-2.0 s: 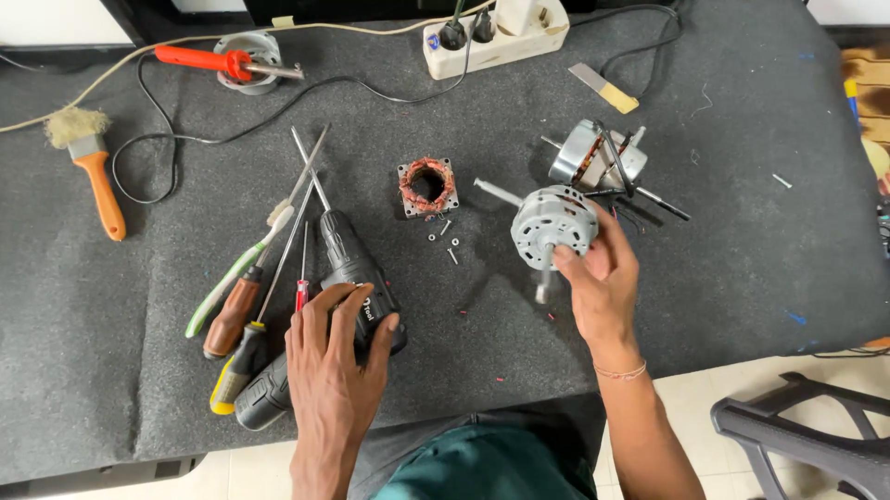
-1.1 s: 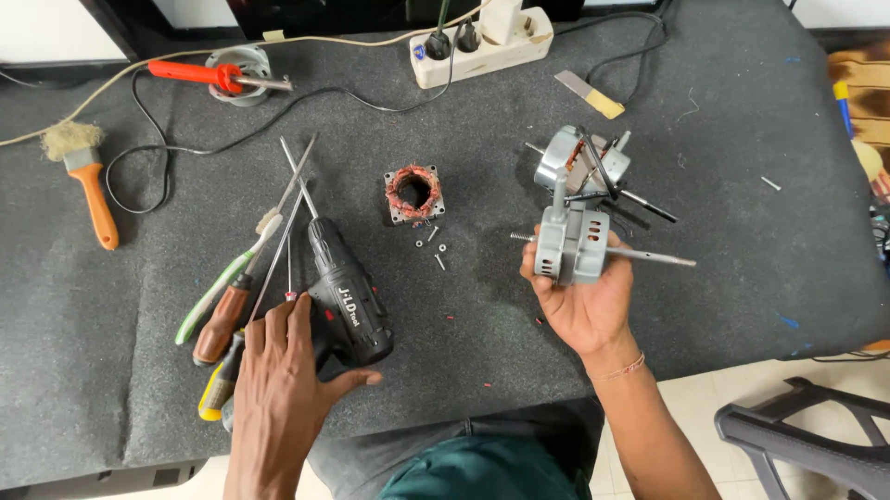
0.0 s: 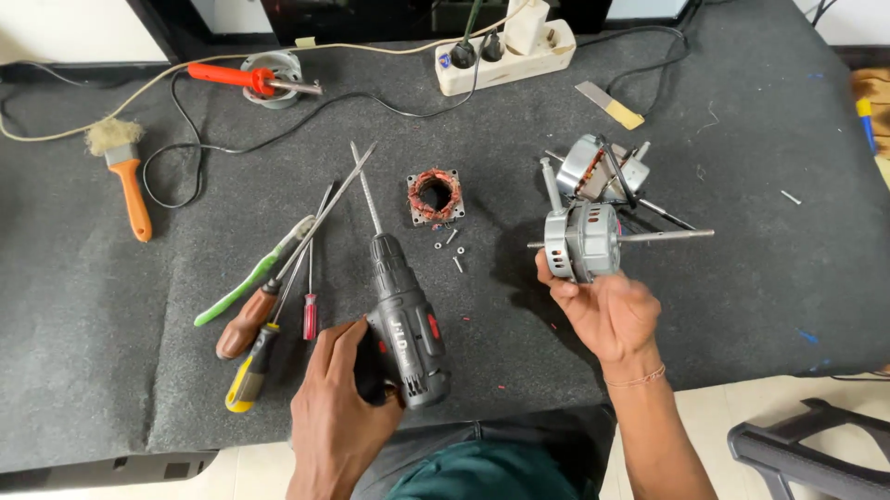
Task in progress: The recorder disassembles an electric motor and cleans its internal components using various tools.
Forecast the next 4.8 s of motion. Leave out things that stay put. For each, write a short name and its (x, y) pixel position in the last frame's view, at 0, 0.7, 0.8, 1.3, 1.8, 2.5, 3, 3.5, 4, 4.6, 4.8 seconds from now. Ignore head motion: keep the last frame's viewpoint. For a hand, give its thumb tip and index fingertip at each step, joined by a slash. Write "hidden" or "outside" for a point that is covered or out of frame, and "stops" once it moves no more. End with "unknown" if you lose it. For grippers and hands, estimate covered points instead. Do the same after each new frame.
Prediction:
black cordless drill: (406, 333) (414, 409) (401, 411) (472, 463) (440, 464) (426, 467) (431, 459) (454, 462) (456, 457) stops
silver motor end cover with side rod: (562, 244) (554, 274) (558, 275) (551, 278) (531, 265) (529, 244) (522, 231) (551, 237) (549, 233) stops
silver motor end cover with bearing: (598, 240) (563, 241) (565, 244) (561, 248) (558, 286) (521, 269) (522, 259) (542, 265) stops
left hand: (389, 393)/(362, 325) (427, 432)/(407, 387) (431, 436)/(413, 394) (467, 476)/(463, 442) (434, 467)/(434, 447) outside/(437, 438) (460, 491)/(444, 455) (477, 488)/(464, 443) (482, 484)/(468, 440) (484, 479)/(468, 437) (481, 475)/(467, 437)
right hand: (620, 281)/(578, 222) (606, 241)/(561, 220) (608, 240)/(571, 209) (595, 271)/(575, 214) (601, 274)/(547, 242) (509, 203)/(527, 243) (526, 233)/(518, 214) (547, 232)/(548, 229) (551, 228)/(549, 227) stops

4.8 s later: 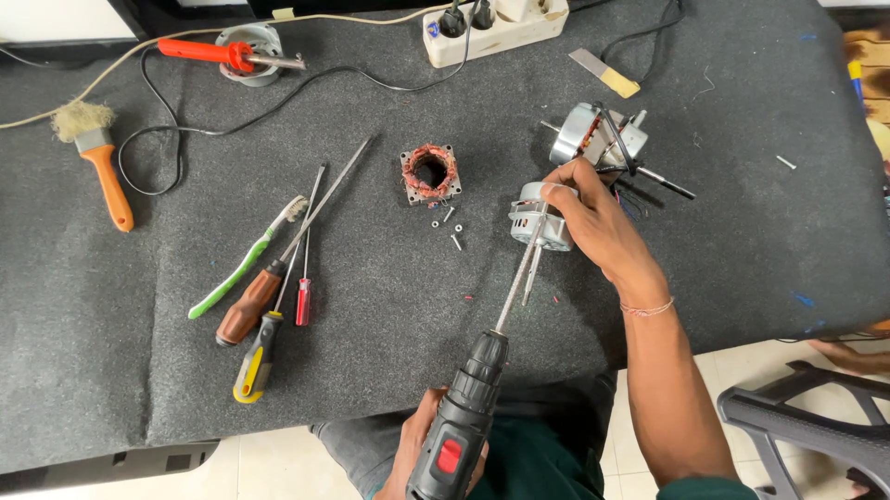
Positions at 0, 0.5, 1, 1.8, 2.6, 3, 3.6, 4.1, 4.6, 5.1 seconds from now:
silver motor end cover with side rod: (544, 199) (543, 196) (546, 197) (545, 199) (542, 195) (547, 194) (548, 207) (541, 213) (533, 217) (533, 217)
left hand: (483, 442)/(468, 406) (484, 431)/(472, 417) (484, 431)/(465, 429) (487, 438)/(470, 425) (491, 442)/(475, 421) (488, 433)/(472, 418) (462, 448)/(455, 413) (456, 447)/(446, 421) (457, 448)/(446, 422) (448, 439)/(442, 431)
right hand: (551, 190)/(547, 197) (553, 188)/(549, 195) (556, 186)/(551, 195) (557, 186)/(550, 197) (558, 183)/(546, 193) (556, 188)/(535, 176) (552, 214)/(547, 207) (552, 222)/(560, 211) (560, 240)/(524, 238) (512, 279)/(497, 275)

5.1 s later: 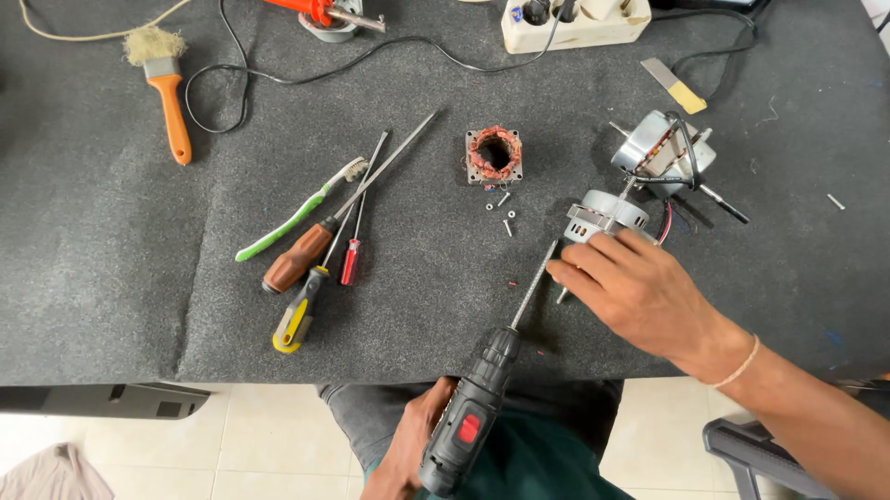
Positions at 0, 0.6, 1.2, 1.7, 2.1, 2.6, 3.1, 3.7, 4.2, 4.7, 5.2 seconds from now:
black cordless drill: (474, 403) (467, 411) (431, 383) (422, 378) (454, 387) (502, 338) stops
silver motor end cover with side rod: (612, 212) (607, 207) (702, 262) (699, 243) (691, 252) (697, 281) (673, 305) (606, 348) (587, 293) (492, 230) (442, 190)
silver motor end cover with bearing: (590, 235) (591, 235) (678, 293) (697, 280) (702, 280) (700, 314) (682, 343) (649, 369) (628, 312) (664, 317) (647, 304)
copper-wound stator with rotor shaft: hidden hidden hidden hidden hidden hidden hidden hidden hidden (639, 294) (619, 283)
left hand: (470, 417)/(463, 408) (458, 423)/(460, 405) (440, 415)/(432, 388) (435, 411)/(429, 389) (417, 392)/(433, 367) (477, 318)/(491, 306) (609, 372)/(580, 298) (625, 416)/(587, 328) (620, 351)/(559, 284) (530, 277)/(480, 218) (468, 226)/(412, 171)
right hand: (569, 267)/(556, 261) (576, 239)/(593, 196) (675, 316)/(732, 292) (708, 307)/(745, 257) (765, 288)/(691, 234) (757, 323)/(724, 263) (716, 357)/(678, 264) (645, 412)/(625, 317) (573, 369)/(610, 257) (617, 345)/(644, 262) (593, 342)/(635, 246)

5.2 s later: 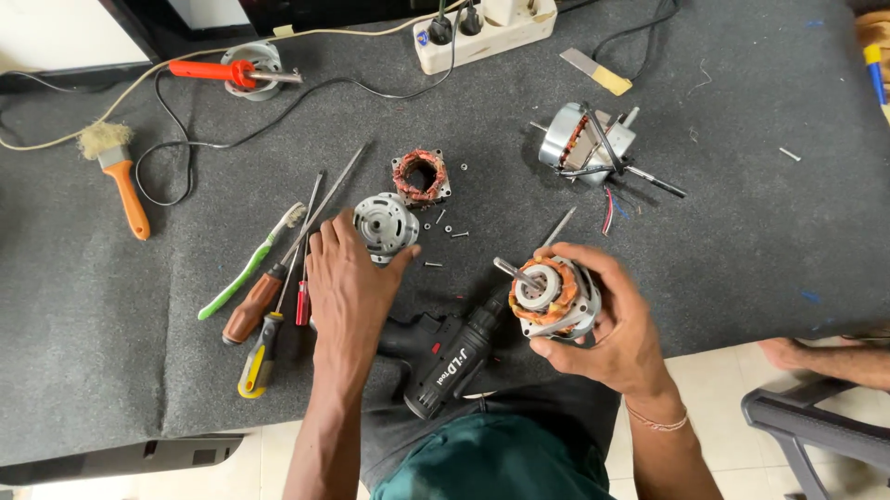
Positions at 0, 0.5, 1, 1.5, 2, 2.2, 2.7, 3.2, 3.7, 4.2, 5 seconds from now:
silver motor end cover with bearing: (576, 308) (551, 319) (547, 318) (616, 280) (622, 264) (624, 265) (626, 269) (629, 270) (618, 276) stops
copper-wound stator with rotor shaft: (548, 292) (515, 311) (478, 300) (426, 290) (441, 282) (445, 283) (444, 254) (474, 211) (468, 221) (467, 213) (467, 213)
left hand: (416, 255)/(352, 214) (536, 371)/(488, 269) (497, 357)/(465, 276) (390, 298)/(428, 277) (421, 296)/(445, 278) (439, 301)/(446, 274) (440, 264)/(431, 219) (496, 202)/(479, 206) (479, 201)/(452, 201) (478, 400)/(446, 317) (424, 302)/(418, 293)
right hand: (531, 353)/(559, 253) (508, 377)/(528, 271) (524, 378)/(543, 271) (588, 318)/(624, 234) (592, 286)/(637, 224) (595, 285)/(650, 220) (592, 303)/(653, 230) (594, 298)/(650, 241) (587, 300)/(643, 246) (581, 303)/(640, 247) (583, 295)/(639, 255)

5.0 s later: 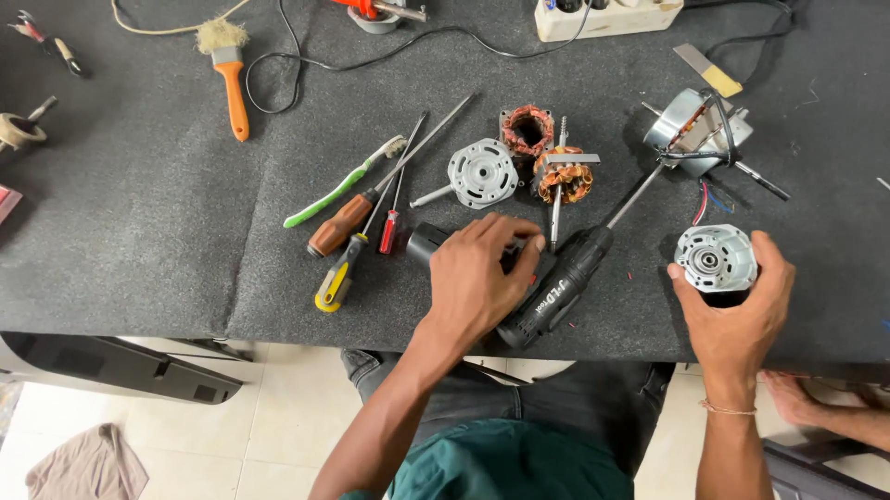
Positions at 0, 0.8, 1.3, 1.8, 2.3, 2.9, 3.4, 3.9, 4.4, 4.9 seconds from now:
green and white toothbrush: (346, 183) (355, 145) (517, 52) outside (494, 20) (582, 120) (561, 83) (573, 59) (573, 81) (582, 105)
silver motor end cover with bearing: (715, 258) (718, 259) (627, 79) (658, 77) (635, 86) (644, 87) (659, 76) (655, 75) (639, 92) (646, 88)
left hand: (532, 240)/(525, 231) (352, 152)/(343, 155) (542, 20)/outside outside (525, 13)/(551, 33) (620, 102)/(633, 90) (606, 81)/(593, 67) (573, 44)/(585, 41) (596, 70)/(602, 60) (606, 93)/(604, 94)
right hand: (672, 274)/(753, 239) (676, 272)/(763, 239) (615, 144)/(648, 33) (712, 91)/(647, 18) (708, 75)/(609, 42) (715, 54)/(617, 45) (733, 35)/(621, 37) (724, 30)/(626, 30) (716, 49)/(616, 46) (707, 51)/(626, 35)

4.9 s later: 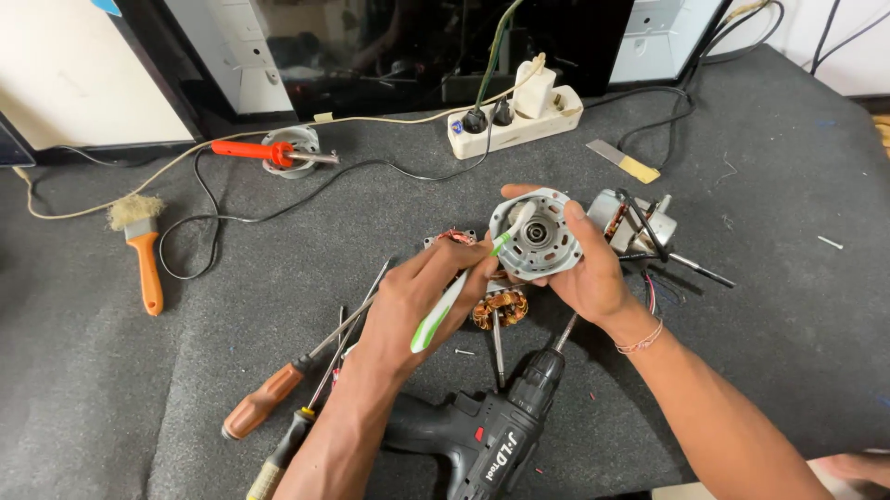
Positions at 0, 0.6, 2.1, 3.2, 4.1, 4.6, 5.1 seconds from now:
green and white toothbrush: (470, 275) (459, 279) (496, 288) (475, 267) (458, 249) (495, 264) (494, 244)
silver motor end cover with bearing: (537, 233) (545, 232) (554, 222) (557, 215) (551, 218) (562, 206) (563, 208)
left hand: (488, 263)/(487, 262) (475, 266)/(472, 274) (511, 305)/(525, 279) (497, 283)/(502, 246) (463, 242)/(467, 238) (457, 260)/(505, 250) (481, 272)/(509, 226)
right hand: (576, 201)/(508, 188) (583, 194)/(505, 196) (596, 190)/(531, 171) (591, 195)/(541, 163) (592, 194)/(531, 164) (607, 180)/(543, 152) (610, 181)/(545, 152)

